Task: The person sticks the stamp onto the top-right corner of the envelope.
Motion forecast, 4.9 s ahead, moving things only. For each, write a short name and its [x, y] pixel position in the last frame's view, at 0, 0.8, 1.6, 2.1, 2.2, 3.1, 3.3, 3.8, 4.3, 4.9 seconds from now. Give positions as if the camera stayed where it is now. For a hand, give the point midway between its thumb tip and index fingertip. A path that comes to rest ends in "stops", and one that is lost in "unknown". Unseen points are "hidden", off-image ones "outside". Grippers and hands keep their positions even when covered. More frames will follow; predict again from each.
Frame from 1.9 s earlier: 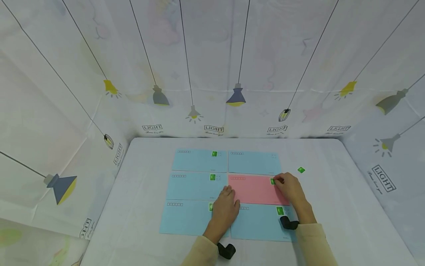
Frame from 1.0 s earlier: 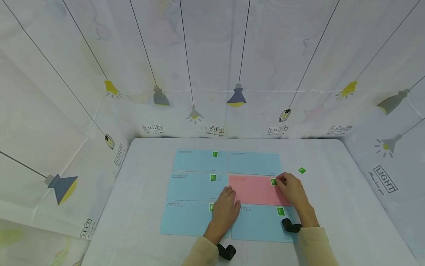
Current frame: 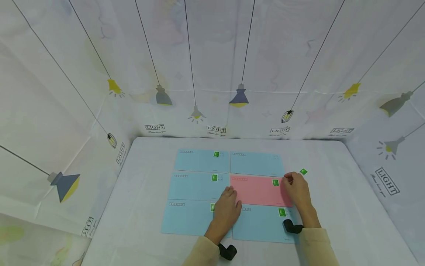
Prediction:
right hand: [288, 177] [303, 169] stops

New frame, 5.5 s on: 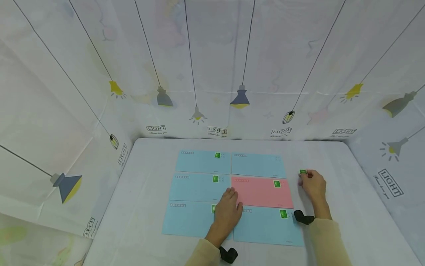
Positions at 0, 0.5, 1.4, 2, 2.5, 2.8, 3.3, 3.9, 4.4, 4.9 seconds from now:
green postage stamp: [303, 171] [300, 165] [291, 164] [283, 163] [283, 162] [282, 160] [278, 157] [274, 156] stops
left hand: [243, 196] [243, 196] [243, 196] [243, 195] [243, 187] [242, 174] [241, 171] [239, 174] stops
right hand: [306, 172] [304, 164] [297, 162] [290, 161] [291, 161] [289, 159] [285, 156] [281, 156] stops

